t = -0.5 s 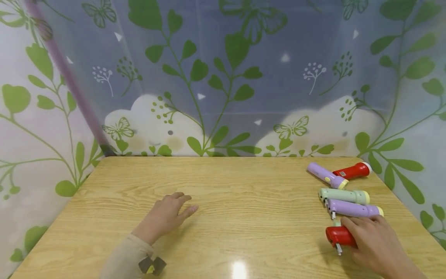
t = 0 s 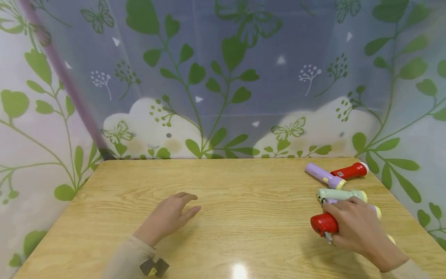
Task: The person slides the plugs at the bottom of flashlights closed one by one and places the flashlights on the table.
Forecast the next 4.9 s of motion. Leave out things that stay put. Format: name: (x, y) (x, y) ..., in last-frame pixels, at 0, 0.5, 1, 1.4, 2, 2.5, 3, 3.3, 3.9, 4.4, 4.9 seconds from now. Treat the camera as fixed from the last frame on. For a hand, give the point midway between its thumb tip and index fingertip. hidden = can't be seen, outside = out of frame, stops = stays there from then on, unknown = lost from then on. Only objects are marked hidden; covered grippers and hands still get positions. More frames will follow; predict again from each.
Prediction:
red flashlight: (339, 222) (315, 213) (291, 208) (271, 207) (266, 203) (267, 199) (269, 197) (268, 197) (258, 200) (242, 204) (214, 218)
left hand: (200, 200) (215, 211) (252, 238) (256, 243) (259, 242) (258, 234) (253, 227) (252, 228) (249, 230) (196, 213) (173, 199)
right hand: (325, 220) (301, 210) (271, 207) (254, 211) (251, 205) (252, 201) (250, 212) (248, 211) (244, 205) (239, 204) (215, 216)

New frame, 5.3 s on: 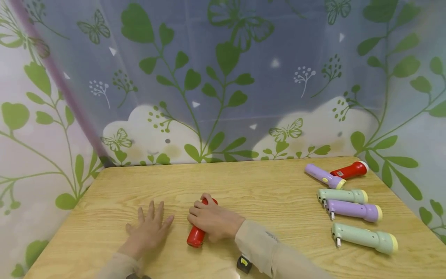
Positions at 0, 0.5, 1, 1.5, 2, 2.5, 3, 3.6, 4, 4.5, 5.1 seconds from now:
red flashlight: (202, 223) (197, 223) (193, 222) stops
left hand: (171, 205) (173, 207) (175, 210) (175, 211) (176, 210) (192, 201) (197, 211) (198, 215) stops
right hand: (203, 223) (199, 223) (193, 219) (194, 213) (195, 207) (264, 199) (327, 220) (350, 232) (350, 234) (355, 240) (347, 233)

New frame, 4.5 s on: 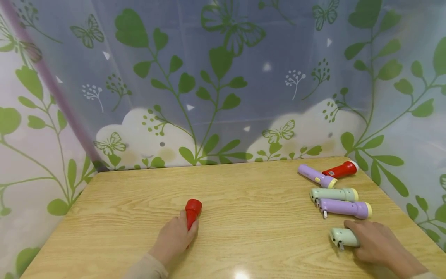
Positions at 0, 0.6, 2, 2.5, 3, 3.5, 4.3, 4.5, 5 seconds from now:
mint green flashlight: (359, 239) (351, 232) (308, 207) (291, 198) (285, 192) (275, 187) (264, 185) stops
right hand: (347, 237) (339, 230) (297, 205) (281, 197) (276, 192) (269, 188) (256, 185) stops

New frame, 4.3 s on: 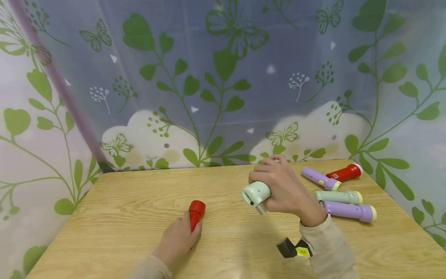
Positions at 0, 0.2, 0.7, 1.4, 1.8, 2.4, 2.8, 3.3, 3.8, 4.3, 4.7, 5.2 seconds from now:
mint green flashlight: (268, 186) (269, 186) (268, 184) (275, 184) (273, 185) (273, 186) (271, 188) (265, 188) (263, 185) (266, 184) (257, 185) (227, 197)
left hand: (197, 219) (196, 218) (196, 218) (196, 218) (197, 218) (201, 202) (251, 223) (261, 220) (258, 215) (255, 211) (231, 200) (190, 203)
right hand: (259, 187) (260, 188) (260, 185) (263, 186) (254, 189) (260, 198) (257, 200) (246, 194) (247, 192) (247, 190) (244, 190) (229, 197)

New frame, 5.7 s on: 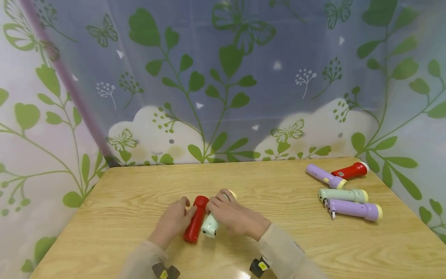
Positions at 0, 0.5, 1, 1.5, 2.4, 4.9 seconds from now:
mint green flashlight: (218, 214) (213, 225) (210, 223) (213, 223) stops
left hand: (195, 204) (197, 209) (198, 210) (199, 214) (203, 216) (206, 220)
right hand: (221, 215) (212, 220) (212, 214) (215, 209) (222, 211) (338, 211)

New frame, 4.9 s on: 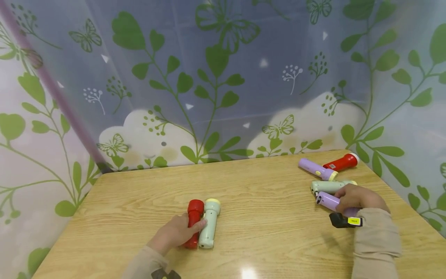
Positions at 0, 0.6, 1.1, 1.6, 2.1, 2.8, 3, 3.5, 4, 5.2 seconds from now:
large purple flashlight: (341, 206) (336, 187) (331, 172) (319, 168) (301, 169) (275, 179) (269, 182) (267, 190) (265, 197) (259, 204)
left hand: (201, 220) (197, 218) (195, 212) (194, 209) (194, 206) (224, 198) (244, 194) (251, 201) (245, 212) (243, 217)
right hand: (331, 203) (320, 183) (312, 170) (301, 164) (285, 166) (261, 175) (256, 179) (257, 187) (256, 195) (250, 201)

